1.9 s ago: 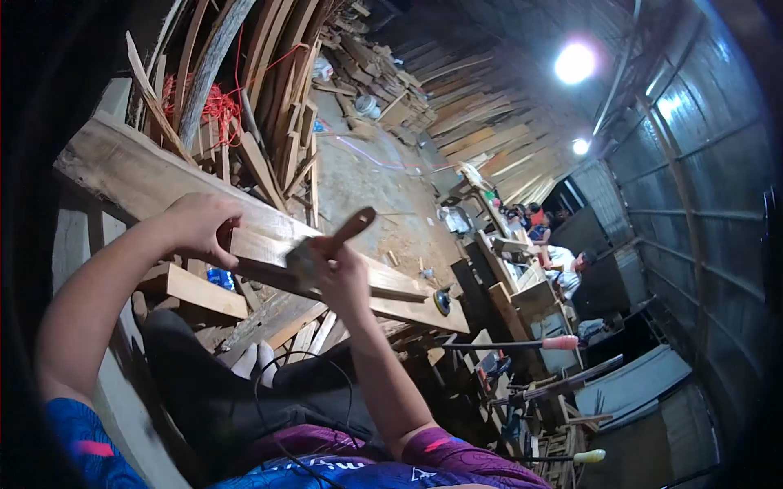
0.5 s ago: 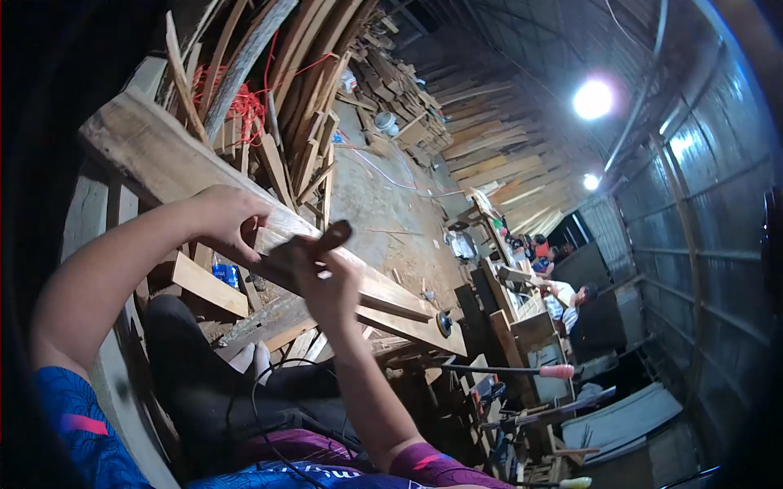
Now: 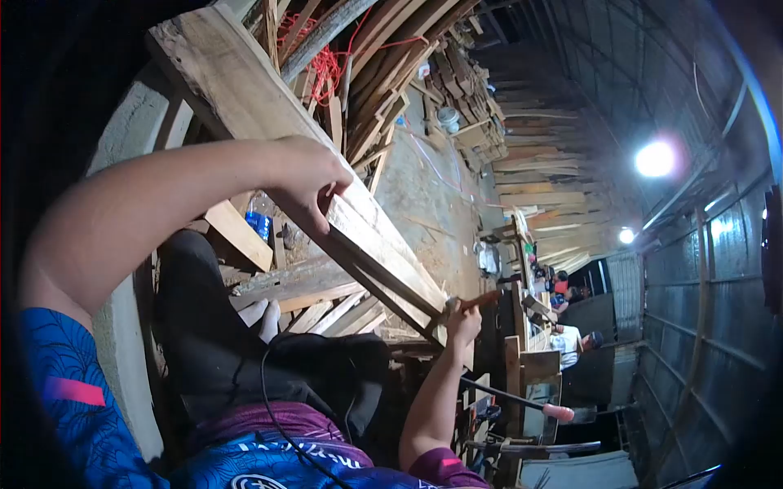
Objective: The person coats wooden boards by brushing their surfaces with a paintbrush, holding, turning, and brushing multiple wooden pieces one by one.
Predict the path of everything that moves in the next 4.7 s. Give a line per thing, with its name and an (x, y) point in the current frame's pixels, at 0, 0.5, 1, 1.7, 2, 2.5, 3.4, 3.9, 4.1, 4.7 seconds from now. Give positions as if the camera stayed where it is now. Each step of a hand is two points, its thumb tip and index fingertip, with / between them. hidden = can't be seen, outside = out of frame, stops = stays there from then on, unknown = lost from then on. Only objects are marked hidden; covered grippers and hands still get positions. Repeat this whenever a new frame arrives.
wooden-handled paintbrush: (467, 306) (425, 262) (460, 343) (395, 418) (394, 385) (367, 372) (354, 370) (361, 368) (345, 368) (349, 360)
curved light-brown wooden board: (382, 263) (383, 261) (380, 277) (422, 404) (352, 327) (330, 312) (313, 361) (295, 359) (307, 365) hidden
left hand: (318, 235)/(326, 193) (316, 231)/(325, 193) (303, 245)/(317, 212) (537, 485)/(589, 371) (353, 307)/(338, 276) (325, 318)/(325, 292) (323, 378)/(313, 351) (308, 331)/(297, 332) (303, 353)/(305, 363) (312, 387)/(311, 376)
right hand: (457, 299)/(461, 300) (405, 259)/(411, 253) (451, 332)/(457, 333) (387, 396)/(391, 385) (393, 379)/(397, 370) (374, 365)/(376, 358) (365, 367)/(365, 361) (368, 369)/(371, 359) (352, 374)/(357, 374) (352, 365)/(356, 361)

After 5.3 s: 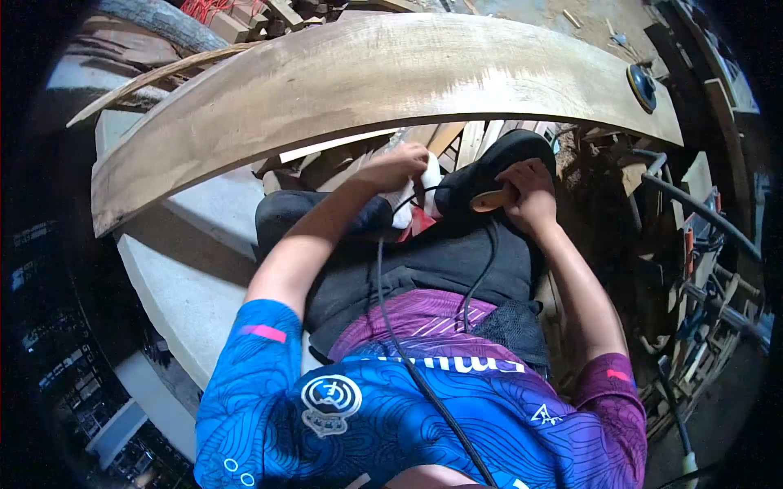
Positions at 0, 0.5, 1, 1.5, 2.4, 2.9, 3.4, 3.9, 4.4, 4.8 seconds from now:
wooden-handled paintbrush: (499, 198) (498, 197) (518, 201) (512, 202) (609, 254) (649, 214) (588, 69) (589, 65) (324, 132) (634, 88)
curved pale-yellow wooden board: (333, 145) hidden hidden hidden (354, 58) (376, 74) (416, 108) (416, 100) (443, 96) (419, 104)
left hand: (411, 180)/(424, 175) (318, 175)/(315, 161) (309, 147)/(294, 137) (331, 148)/(323, 143) unknown
right hand: (508, 194)/(502, 180) (507, 190)/(500, 179) (529, 198)/(528, 188) (519, 209)/(528, 198) (605, 234)/(608, 217) (624, 177)/(648, 152) (569, 70)/(578, 70) (574, 73)/(580, 75) (343, 169)/(312, 126) (622, 93)/(623, 92)

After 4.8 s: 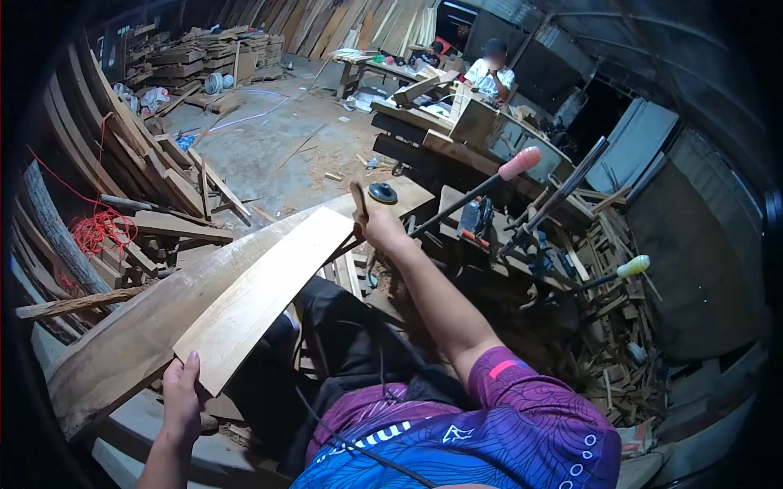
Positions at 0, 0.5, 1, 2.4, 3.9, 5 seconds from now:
wooden-handled paintbrush: (361, 210) (265, 262) (223, 306) (225, 294) (294, 246) (267, 279)
curved pale-yellow wooden board: (264, 291) (264, 292) (272, 279) (280, 276) (281, 271) (285, 268)
left hand: (192, 349)/(203, 357) (193, 352)/(203, 356) (195, 358)/(204, 358) (198, 356)/(212, 355) (173, 339)/(227, 348) (224, 369)/(224, 351)
right hand: (356, 219)/(358, 218) (260, 284)/(257, 275) (228, 333)/(221, 325) (231, 310)/(222, 298) (288, 265)/(295, 245) (281, 299)/(271, 280)

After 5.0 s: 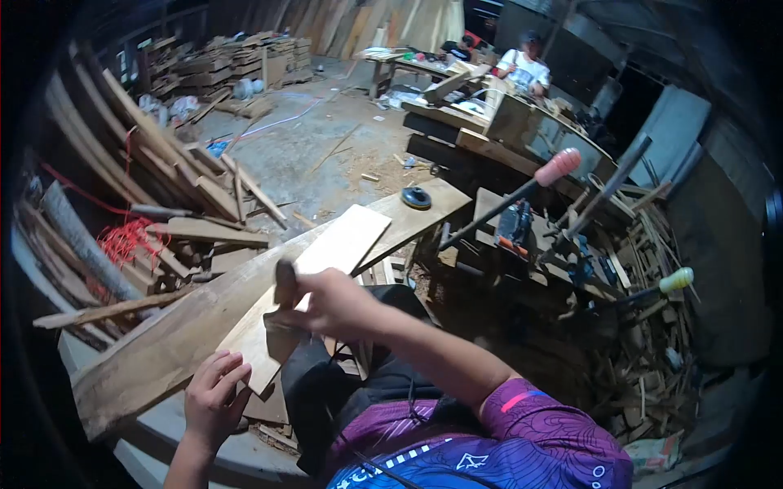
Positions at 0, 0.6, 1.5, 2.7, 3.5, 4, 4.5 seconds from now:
wooden-handled paintbrush: (285, 301) (282, 313) (367, 201) (351, 208) (367, 207) (319, 257) (271, 353)
curved pale-yellow wooden board: (306, 287) (273, 303) (269, 313) (265, 327) (263, 320) (267, 318) (271, 310)
left hand: (244, 387)/(243, 370) (241, 391)/(236, 374) (241, 390)/(234, 375) (243, 392)/(233, 373) (235, 385)/(229, 375) (233, 385)/(228, 371) (232, 378)/(222, 362)
right hand: (300, 322)/(290, 301) (299, 318)/(284, 307) (360, 209)/(370, 203) (342, 209)/(345, 199) (357, 205)/(367, 200) (322, 261)/(318, 254) (278, 352)/(267, 346)

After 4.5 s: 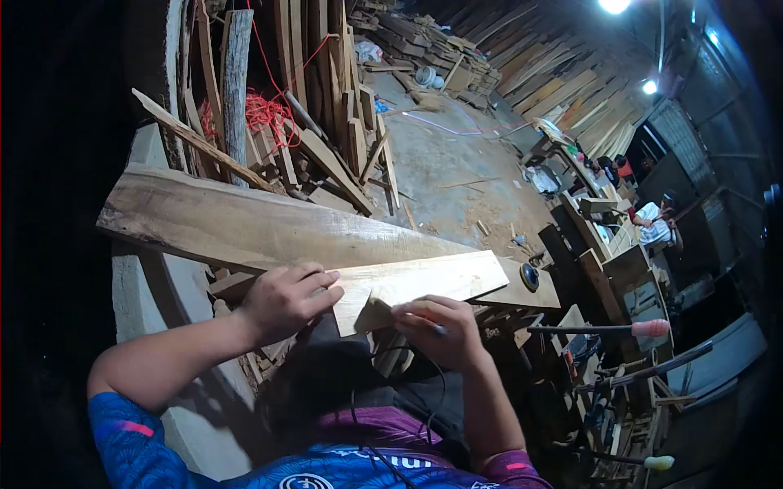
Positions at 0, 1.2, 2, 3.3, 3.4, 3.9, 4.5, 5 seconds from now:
wooden-handled paintbrush: (398, 318) (497, 249) (439, 269) (405, 269) (451, 247) (452, 242) (419, 257) (447, 255)
curved pale-yellow wooden board: (418, 285) (405, 286) stops
left hand: (326, 308)/(336, 290) (344, 316)/(345, 318) (343, 316)/(346, 320) (317, 272)/(344, 310) (318, 273)/(344, 312) stops
right hand: (404, 322)/(400, 311) (494, 247)/(499, 248) (436, 272)/(442, 264) (408, 280)/(408, 276) (444, 253)/(448, 248) (446, 244)/(458, 238) (414, 258)/(425, 252) (445, 251)/(450, 243)

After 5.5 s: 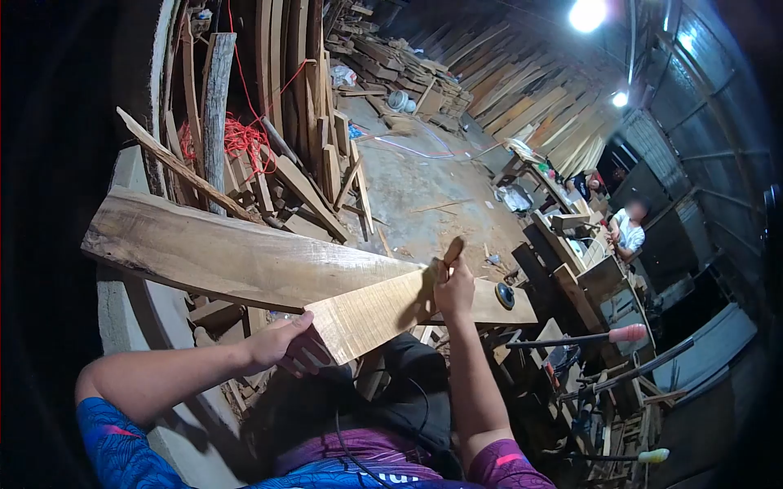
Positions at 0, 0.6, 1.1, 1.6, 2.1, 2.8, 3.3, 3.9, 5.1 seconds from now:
wooden-handled paintbrush: (444, 263) (462, 262) (446, 261) (437, 263) (424, 300) (472, 266) (444, 254) (403, 268) (591, 470)
curved pale-yellow wooden board: (379, 312) (390, 307) (390, 310) (400, 305) (397, 306) (397, 308) (382, 310) (370, 315) (419, 310)
left hand: (311, 308)/(328, 347) (317, 325)/(316, 346) (322, 333)/(320, 343) (321, 333)/(319, 345) (322, 334)/(319, 344) (323, 332)/(320, 341) (322, 332)/(320, 339) (316, 337)/(312, 334) (318, 345)/(329, 333)
right hand: (439, 262)/(448, 260) (459, 264)/(465, 257) (439, 270)/(442, 258) (435, 278)/(433, 263) (421, 311)/(424, 303) (469, 268)/(472, 264) (441, 259)/(442, 250) (394, 276)/(399, 269) outside

